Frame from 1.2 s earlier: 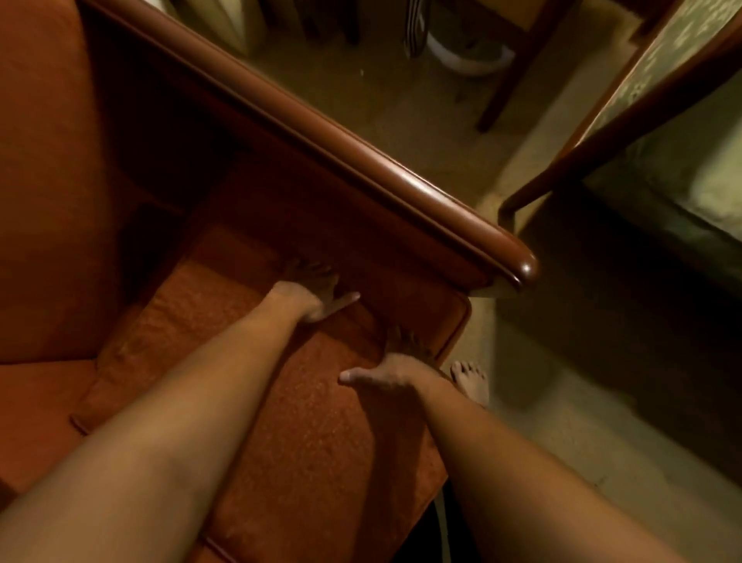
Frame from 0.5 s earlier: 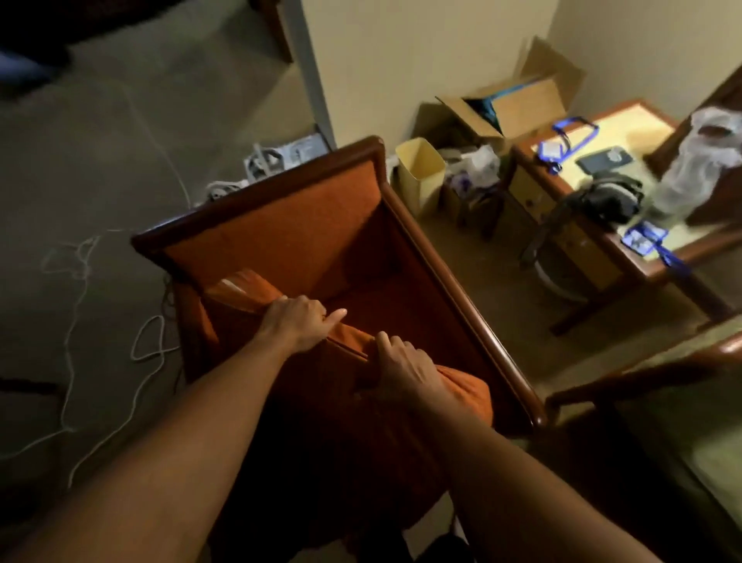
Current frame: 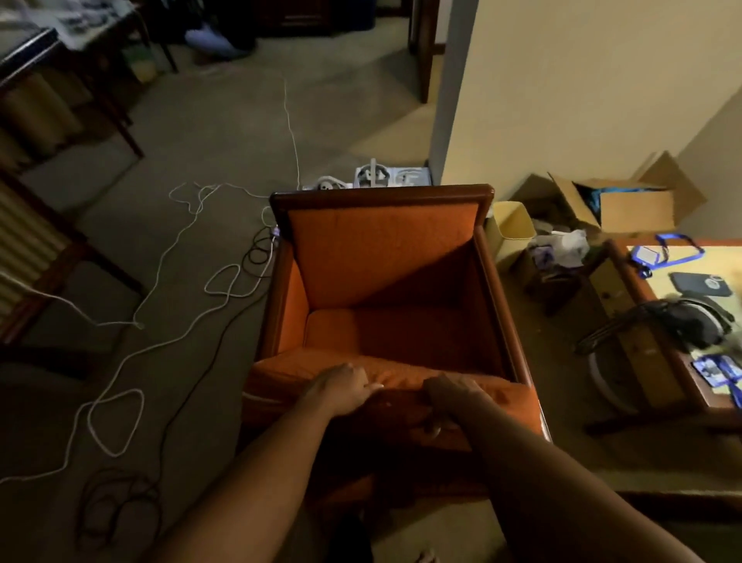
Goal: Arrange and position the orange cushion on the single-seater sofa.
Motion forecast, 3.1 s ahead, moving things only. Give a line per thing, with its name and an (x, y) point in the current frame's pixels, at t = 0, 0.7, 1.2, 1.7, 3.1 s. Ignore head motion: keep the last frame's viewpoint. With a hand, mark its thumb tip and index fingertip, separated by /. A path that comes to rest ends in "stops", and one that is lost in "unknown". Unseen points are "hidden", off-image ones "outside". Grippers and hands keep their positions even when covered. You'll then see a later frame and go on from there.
orange cushion: (392, 418) (379, 420) (386, 428) (387, 370) (387, 246)
left hand: (381, 384)/(356, 398) (367, 359)/(364, 352) (389, 376)/(365, 374) (383, 322)/(361, 319) (373, 229)/(371, 215)
right hand: (425, 428)/(423, 402) (394, 379)/(411, 350) (386, 397)/(394, 372) (392, 341)/(401, 321) (398, 222)/(397, 210)

